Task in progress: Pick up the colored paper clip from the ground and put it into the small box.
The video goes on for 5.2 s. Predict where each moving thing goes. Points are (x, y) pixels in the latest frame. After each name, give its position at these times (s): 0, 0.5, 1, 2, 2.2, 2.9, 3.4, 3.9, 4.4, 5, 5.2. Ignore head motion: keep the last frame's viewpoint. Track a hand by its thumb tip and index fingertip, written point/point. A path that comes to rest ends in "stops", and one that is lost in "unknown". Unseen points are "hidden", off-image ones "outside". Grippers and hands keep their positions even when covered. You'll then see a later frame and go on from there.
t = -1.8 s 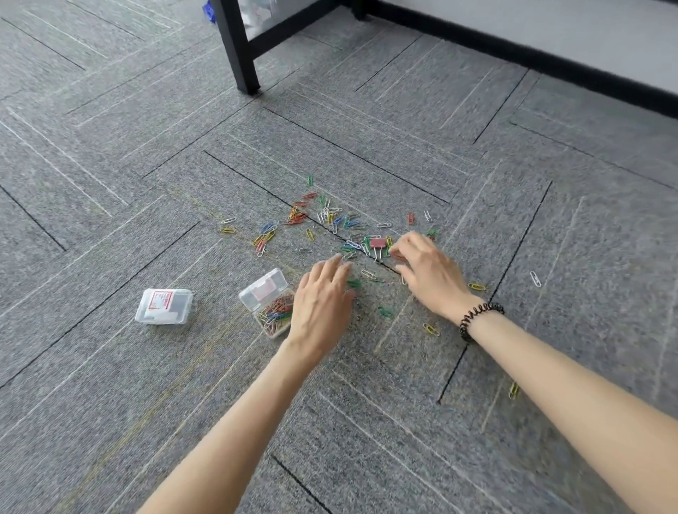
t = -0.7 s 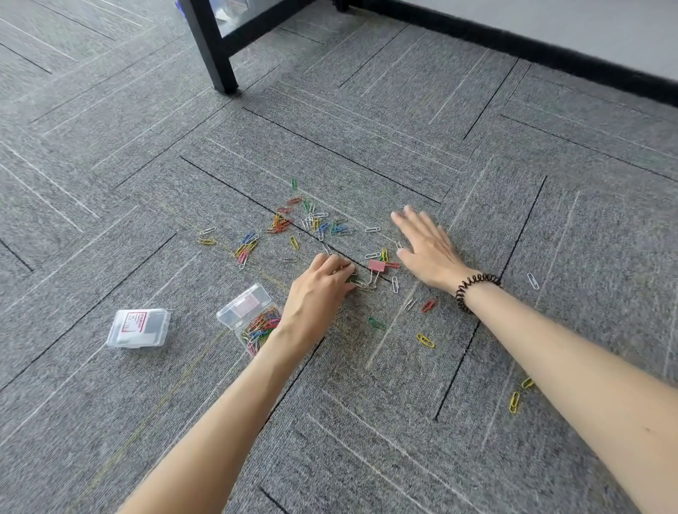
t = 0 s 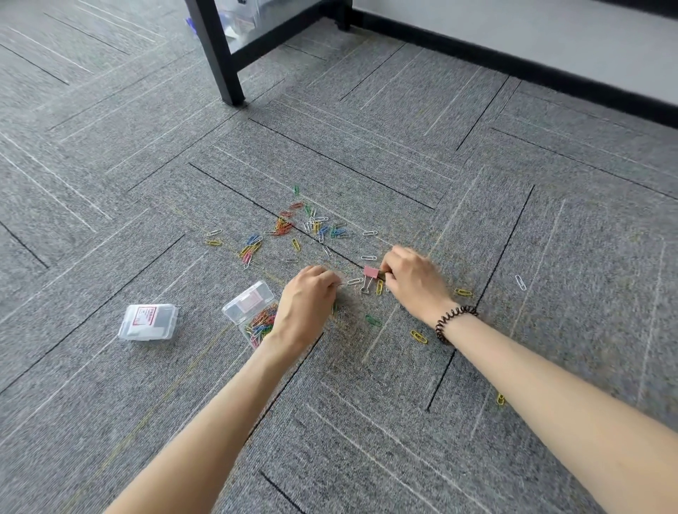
clear plastic box with red label: (254, 314) (254, 314) (254, 314) (254, 314) (254, 314) (254, 314) (254, 314) (254, 314) (261, 326) (245, 314) (231, 314)
clear plastic box with red label: (148, 322) (148, 322) (148, 322) (148, 322) (148, 322) (148, 322) (148, 322) (148, 322) (148, 322) (148, 322) (166, 321)
left hand: (333, 284)/(338, 279) (280, 304)/(286, 294) (257, 329)/(258, 317) (332, 318)/(324, 303) (335, 300)/(323, 293) (290, 308)/(290, 305) (249, 329)/(244, 321) (278, 352)/(215, 297) (262, 345)/(256, 308) (188, 342)/(169, 282) (160, 342)/(142, 288)
right hand: (389, 270)/(387, 270) (330, 280)/(328, 279) (277, 307)/(274, 302) (392, 330)/(404, 323) (377, 325)/(387, 317) (333, 307)/(333, 304) (290, 299)/(285, 295) (291, 316)/(282, 313) (291, 340)/(274, 305) (271, 327)/(259, 298) (257, 326)/(243, 297)

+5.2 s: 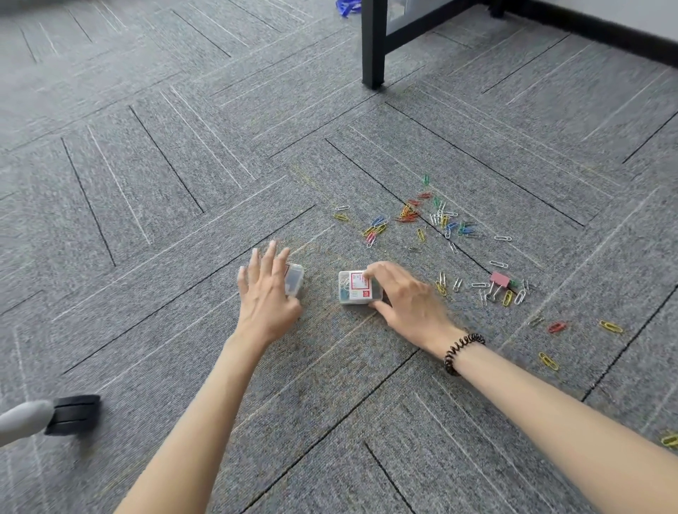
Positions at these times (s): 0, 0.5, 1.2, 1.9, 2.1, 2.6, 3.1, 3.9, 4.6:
clear plastic box with red label: (291, 280) (322, 286) (374, 306) (370, 317) stops
left hand: (287, 297)/(282, 246) (326, 304)/(307, 256) (368, 337)/(354, 269) (354, 314)/(341, 304) (333, 281)/(325, 273) (306, 259)/(301, 260) (298, 272)/(297, 271) (326, 225)/(331, 222) (344, 208)/(337, 204)
right hand: (375, 305)/(369, 274) (333, 300)/(323, 258) (380, 275)/(384, 291) (372, 273)/(377, 272) (368, 255)/(370, 252) (361, 225)/(338, 201) (350, 214)/(341, 214) (370, 217)/(362, 221) (363, 241)/(368, 230)

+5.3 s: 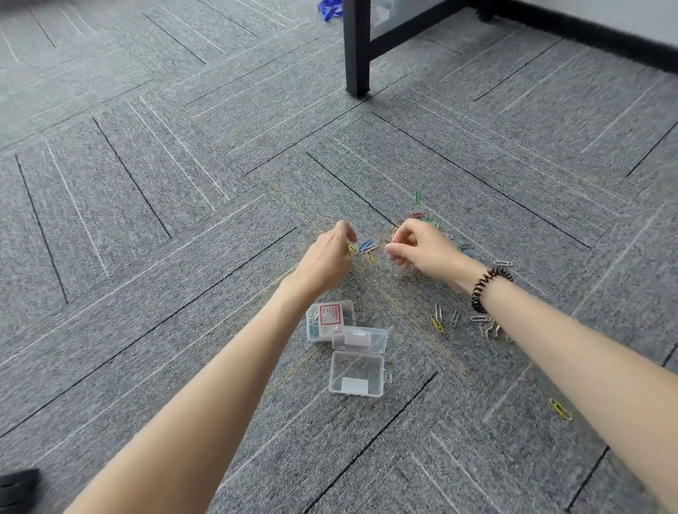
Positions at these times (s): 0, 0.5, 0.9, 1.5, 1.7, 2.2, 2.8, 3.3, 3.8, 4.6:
left hand: (339, 243)/(351, 240) (382, 245)/(354, 237) (377, 242)/(355, 245) (335, 245)/(344, 247) (328, 250)/(335, 251) (364, 283)/(349, 274) (343, 261)/(332, 264) (333, 261)/(323, 263) (355, 339)/(344, 339) (320, 373)/(324, 368)
right hand: (390, 246)/(393, 244) (409, 266)/(406, 265) (399, 277)/(408, 276) (387, 263)/(377, 267) (361, 276)/(369, 275) (378, 254)/(381, 260) (349, 249)/(357, 250) (348, 246)/(356, 255) (361, 320)/(370, 318) (356, 370)/(348, 356)

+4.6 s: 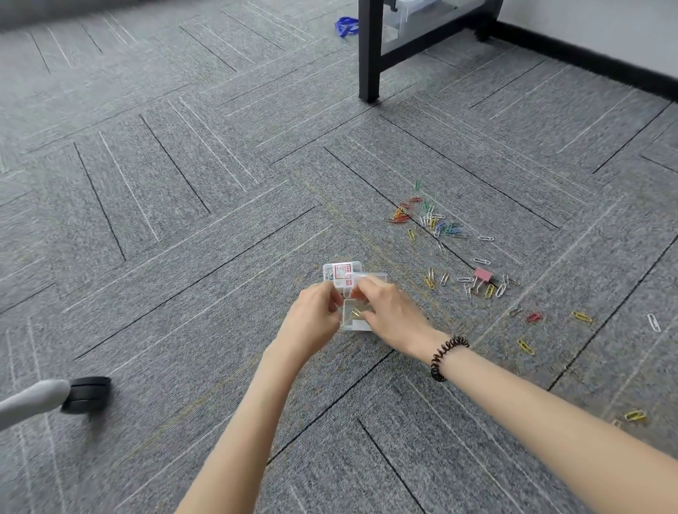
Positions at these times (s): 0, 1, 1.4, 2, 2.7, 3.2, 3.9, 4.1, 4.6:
left hand: (334, 311)/(337, 307) (406, 305)/(408, 296) (427, 283)/(449, 264) (431, 278)/(431, 277) (416, 272)/(424, 274) (418, 261)/(425, 271) (477, 277)/(458, 269) (470, 277)/(458, 281) (466, 273)/(461, 281)
right hand: (363, 309)/(357, 298) (474, 290)/(463, 280) (488, 288)/(477, 273) (445, 282)/(444, 274) (446, 279)/(445, 272) (461, 269)/(459, 266) (496, 276)/(502, 265) (485, 277)/(497, 266) (500, 276)/(501, 281)

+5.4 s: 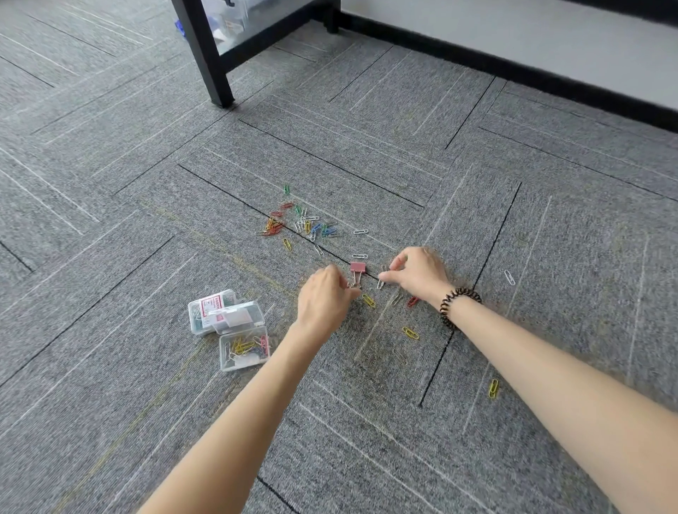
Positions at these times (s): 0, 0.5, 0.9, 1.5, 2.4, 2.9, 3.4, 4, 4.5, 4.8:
left hand: (358, 285)/(342, 283) (350, 282)/(341, 292) (361, 284)/(362, 282) (376, 303)/(370, 291) (385, 282)/(386, 290) (400, 294)/(387, 292) (340, 301)/(329, 305) (235, 336)/(231, 328) (191, 350)/(191, 351) (232, 341)/(232, 343)
right hand: (377, 274)/(393, 270) (381, 273)/(389, 277) (389, 265)/(389, 270) (383, 286)/(395, 279) (420, 290)/(421, 289) (411, 303)/(417, 300) (339, 312)/(344, 310) (259, 332)/(262, 327) (233, 349)/(213, 340) (279, 327)/(258, 324)

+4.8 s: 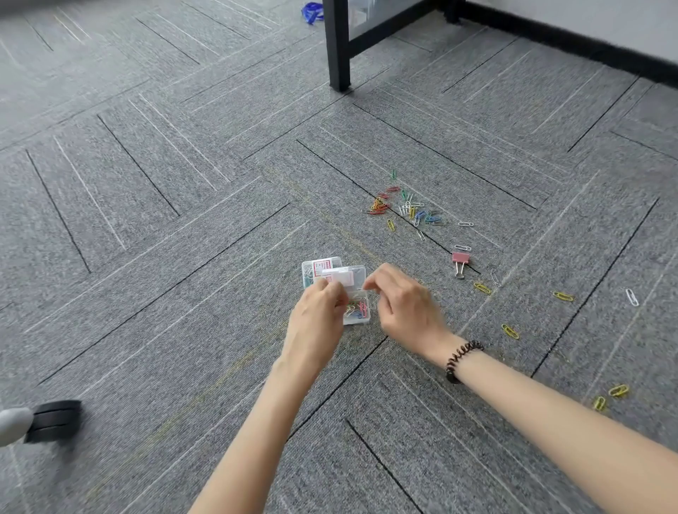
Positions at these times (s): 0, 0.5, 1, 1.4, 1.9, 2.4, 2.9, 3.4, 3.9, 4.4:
clear plastic box with red label: (353, 297) (351, 293) (433, 285) (441, 291) stops
left hand: (342, 302)/(342, 303) (365, 326)/(362, 319) (442, 321)/(445, 313) (485, 336)/(484, 320) (521, 351)/(513, 344) (613, 394)/(583, 378) (603, 375)/(595, 374) (538, 333)/(546, 330) (555, 315)/(546, 313) (579, 297)/(569, 286)
right hand: (385, 297)/(367, 291) (437, 300)/(423, 297) (523, 330)/(524, 326) (506, 331)/(518, 328) (563, 336)/(560, 333) (640, 388)/(640, 385) (625, 384)/(631, 385) (580, 349)/(582, 353) (578, 343)/(581, 348) (636, 325)/(628, 314)

